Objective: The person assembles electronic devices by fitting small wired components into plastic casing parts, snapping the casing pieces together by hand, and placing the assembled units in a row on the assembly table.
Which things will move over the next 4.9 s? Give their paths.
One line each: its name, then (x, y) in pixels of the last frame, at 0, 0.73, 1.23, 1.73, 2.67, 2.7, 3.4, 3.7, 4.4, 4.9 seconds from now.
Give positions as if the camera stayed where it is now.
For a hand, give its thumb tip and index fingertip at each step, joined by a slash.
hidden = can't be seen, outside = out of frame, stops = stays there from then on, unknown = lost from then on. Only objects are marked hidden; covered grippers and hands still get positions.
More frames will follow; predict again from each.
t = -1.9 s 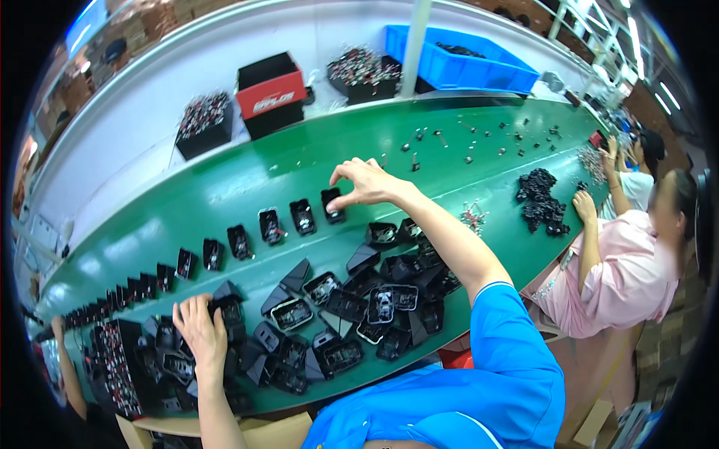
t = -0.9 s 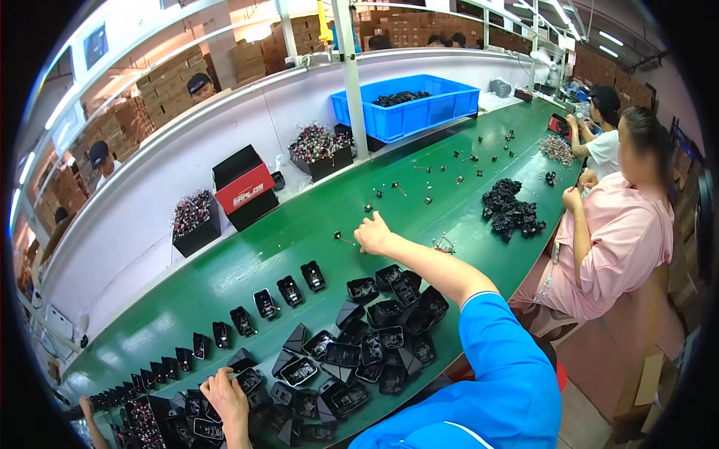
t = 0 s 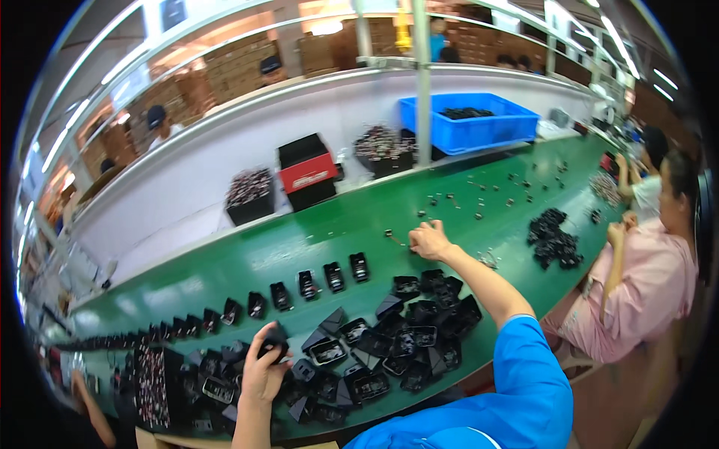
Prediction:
black plastic casing: (272, 345) (323, 339) (335, 350) (339, 347) (350, 349) (348, 348) (387, 256) stops
black plastic casing: (276, 330) (276, 330) (276, 330) (276, 330) (276, 330) (276, 330) (276, 330) (286, 328) (285, 327) (294, 334)
small wired component: hidden (361, 345) (344, 362) hidden hidden hidden hidden hidden hidden hidden
left hand: (280, 350)/(272, 326) (320, 344)/(336, 328) (328, 345)/(339, 326) (338, 354)/(339, 325) (349, 373)/(337, 339) (348, 373)/(336, 339) (286, 337)/(283, 312) (281, 334)/(286, 316) (285, 327)/(288, 311) (294, 329)/(307, 312)
right hand: (415, 249)/(416, 246) (369, 358)/(371, 353) (352, 368)/(350, 368) (360, 364)/(357, 362) (352, 367)/(350, 353) (352, 368)/(350, 353) (392, 269)/(391, 255) (396, 268)/(395, 258) (390, 248)/(389, 240) (402, 235)/(396, 233)

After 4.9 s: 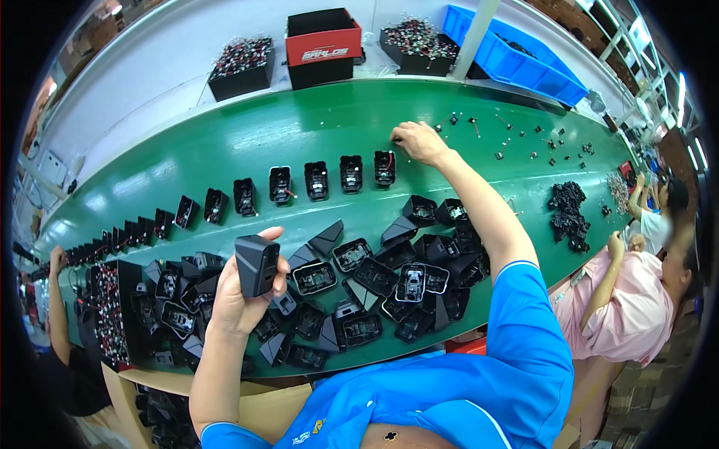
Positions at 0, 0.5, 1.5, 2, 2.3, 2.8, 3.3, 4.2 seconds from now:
black plastic casing: (256, 265) (303, 289) (359, 291) (370, 291) (388, 298) (370, 273) (422, 163) (416, 167)
black plastic casing: (313, 277) (313, 277) (313, 277) (313, 277) (313, 277) (313, 277) (313, 277) (290, 250)
small wired component: (397, 140) (417, 211) (355, 306) hidden hidden hidden hidden hidden
left hand: (257, 260)/(275, 231) (298, 281)/(321, 253) (340, 291)/(349, 254) (372, 318)/(353, 258) (376, 333)/(363, 264) (359, 298)/(348, 255) (312, 268)/(306, 243) (288, 252)/(290, 232)
right hand: (403, 142)/(395, 137) (422, 222)/(419, 210) (365, 318)/(364, 312) (367, 308)/(369, 300) (376, 307)/(379, 293) (370, 294)/(374, 277) (421, 181)/(423, 168) (442, 150)/(444, 145)

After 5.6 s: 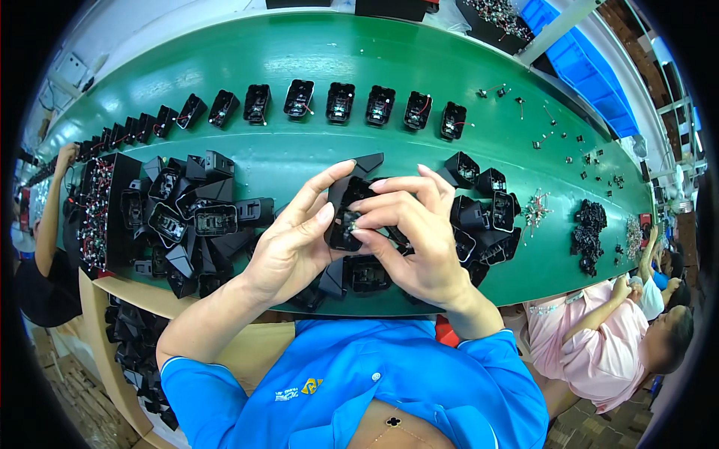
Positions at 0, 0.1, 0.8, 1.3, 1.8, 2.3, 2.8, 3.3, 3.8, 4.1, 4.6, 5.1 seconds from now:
black plastic casing: (351, 213) (349, 214) (371, 217) (398, 236) (433, 181) (486, 126) stops
black plastic casing: (367, 164) (367, 164) (367, 164) (367, 164) (367, 164) (367, 164) (367, 158) (354, 210) (310, 227) (333, 245) (357, 254) (376, 244)
small wired component: hidden hidden hidden hidden hidden hidden hidden (527, 140) (536, 146) (544, 139) (328, 301) (382, 263)
left hand: (331, 203)/(346, 163) (335, 209)/(347, 166) (364, 250)/(355, 178) (374, 271)/(381, 210) (354, 234)/(362, 194) (346, 174)/(349, 146) (348, 174)/(346, 165) (333, 220)/(333, 176) (313, 229)/(314, 180) (333, 232)/(339, 196) (351, 248)/(367, 218) (378, 257)/(379, 207)
right hand: (365, 237)/(367, 230) (358, 239)/(360, 233) (362, 239)/(368, 230) (381, 249)/(385, 237) (414, 205)/(432, 194) (477, 142)/(484, 132) (480, 133)/(489, 129) (530, 143)/(531, 141) (524, 135)/(524, 130) (542, 147)/(544, 141) (358, 295)/(355, 297) (384, 271)/(388, 267)

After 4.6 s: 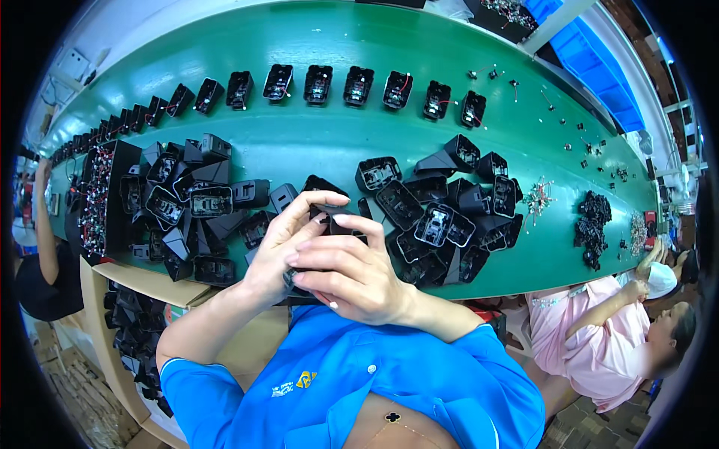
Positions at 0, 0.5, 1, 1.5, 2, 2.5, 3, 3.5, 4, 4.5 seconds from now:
black plastic casing: (324, 230) (345, 220) (346, 217) (368, 231) (369, 220) (521, 112) (502, 120) stops
black plastic casing: (319, 234) (319, 234) (319, 234) (319, 234) (319, 234) (319, 234) (319, 234) (319, 234) (306, 209) (289, 170)
small wired component: (290, 276) (351, 241) (347, 235) hidden hidden hidden hidden hidden hidden hidden
left hand: (321, 224)/(338, 194) (341, 232)/(348, 182) (343, 234)/(345, 187) (359, 262)/(360, 201) (348, 255)/(351, 201) (335, 254)/(345, 213) (291, 295)/(297, 269) (288, 274)/(300, 261) (297, 220)/(299, 181) (280, 169)/(303, 148)
right hand: (324, 272)/(316, 273) (354, 249)/(355, 244) (352, 248)/(352, 243) (360, 244)/(365, 232) (356, 249)/(366, 234) (493, 131)/(508, 121) (492, 139)/(500, 127) (491, 137)/(499, 125) (470, 76)/(470, 71) (465, 81)/(469, 78)

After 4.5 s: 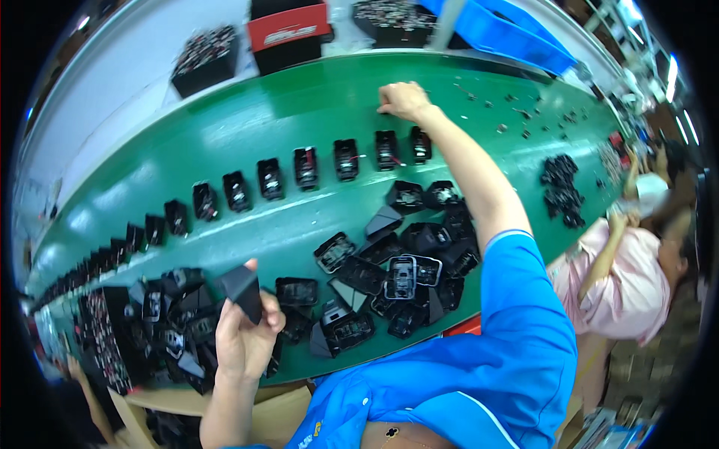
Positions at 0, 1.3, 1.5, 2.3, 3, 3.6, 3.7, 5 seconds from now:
black plastic casing: (243, 292) (322, 306) (327, 305) (335, 317) (453, 140) stops
black plastic casing: (297, 292) (297, 292) (297, 292) (297, 292) (297, 292) (304, 283) (305, 284) (287, 272)
small wired component: hidden hidden hidden hidden (427, 95) (427, 95) (427, 95) (412, 325)
left hand: (234, 296)/(250, 262) (304, 314)/(302, 266) (329, 328)/(305, 270) (328, 340)/(319, 292) (312, 310)/(312, 284) (303, 289)/(304, 267) (303, 288)/(304, 267) (294, 298)/(335, 271)
right hand: (386, 111)/(389, 107) (338, 323)/(335, 322) (342, 321)/(340, 317) (346, 333)/(346, 320) (454, 158)/(456, 149) (448, 114)/(446, 109) (445, 110)/(442, 105) (419, 331)/(424, 325)

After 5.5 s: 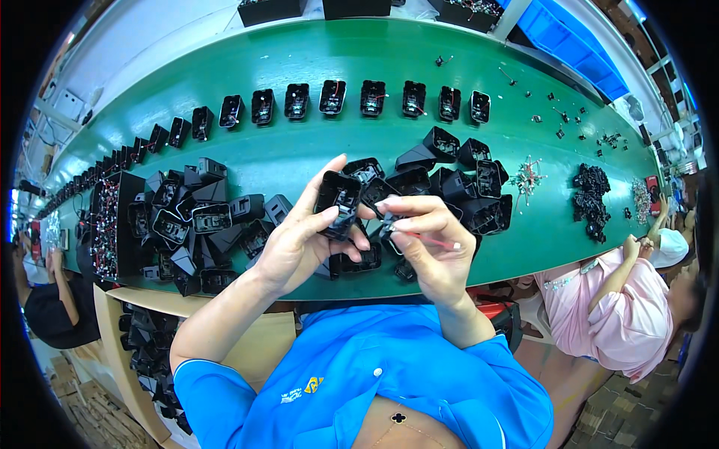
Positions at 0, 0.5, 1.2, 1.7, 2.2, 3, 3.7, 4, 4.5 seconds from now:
black plastic casing: (337, 204) (356, 211) (380, 209) (385, 208) (389, 206) (502, 112) stops
black plastic casing: hidden hidden hidden hidden hidden (355, 232) (336, 222) (316, 196) (306, 166)
small wired component: (389, 222) (352, 226) hidden hidden hidden hidden hidden hidden hidden
left hand: (330, 200)/(347, 166) (334, 200)/(351, 170) (365, 245)/(362, 180) (369, 243)/(373, 188) (367, 236)/(369, 187) (346, 249)/(365, 218) (319, 222)/(333, 204) (309, 205)/(319, 171) (297, 168)/(322, 154)
right hand: (388, 244)/(399, 232) (362, 238)/(357, 233) (374, 228)/(374, 216) (372, 229)/(376, 215) (372, 244)/(383, 225) (497, 130)/(500, 122) (531, 111)/(533, 107) (530, 123)/(532, 123) (540, 115)/(541, 114)

